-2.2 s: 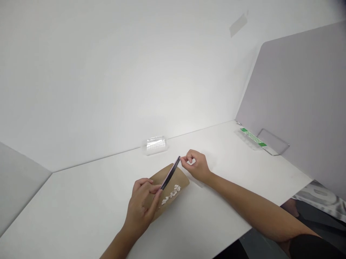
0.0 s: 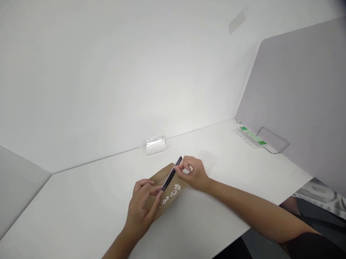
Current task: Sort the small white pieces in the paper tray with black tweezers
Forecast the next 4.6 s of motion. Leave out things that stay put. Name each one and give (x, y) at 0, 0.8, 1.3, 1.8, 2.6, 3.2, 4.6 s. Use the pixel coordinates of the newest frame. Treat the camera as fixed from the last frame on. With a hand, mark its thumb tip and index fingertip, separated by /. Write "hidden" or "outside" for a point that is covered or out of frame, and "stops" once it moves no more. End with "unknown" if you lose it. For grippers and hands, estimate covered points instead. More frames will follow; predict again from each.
right hand: (178, 168)/(191, 172) (181, 168)/(195, 173) (180, 173)/(193, 179) (179, 172)/(195, 175) (186, 163)/(203, 166) (188, 163)/(206, 167) (179, 176)/(191, 186)

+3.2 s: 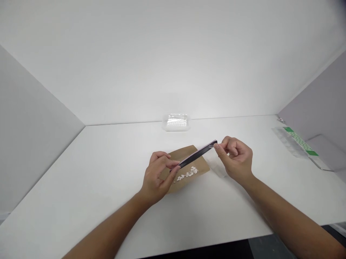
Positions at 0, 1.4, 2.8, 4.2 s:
right hand: (216, 147)/(236, 158) (200, 158)/(213, 171) (209, 147)/(223, 159) (204, 152)/(219, 161)

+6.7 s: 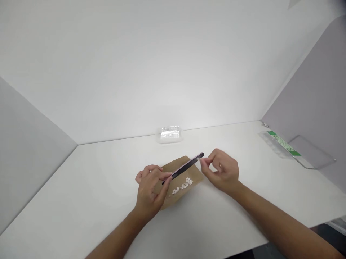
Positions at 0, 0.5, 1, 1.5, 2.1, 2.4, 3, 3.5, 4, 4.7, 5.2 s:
right hand: (202, 160)/(218, 172) (201, 160)/(215, 168) (200, 159)/(212, 164) (201, 156)/(213, 163) (194, 164)/(207, 173) (194, 162)/(208, 171) (198, 160)/(211, 169) (195, 163)/(210, 171) (195, 162)/(209, 173) (195, 162)/(210, 173) (197, 160)/(210, 170)

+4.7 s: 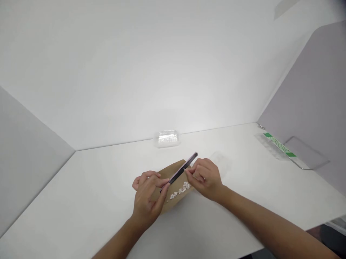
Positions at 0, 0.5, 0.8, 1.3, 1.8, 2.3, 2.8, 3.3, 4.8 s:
right hand: (192, 166)/(206, 177) (194, 163)/(206, 174) (192, 165)/(204, 176) (188, 171)/(198, 180) (188, 172)/(200, 180) (194, 162)/(207, 171) stops

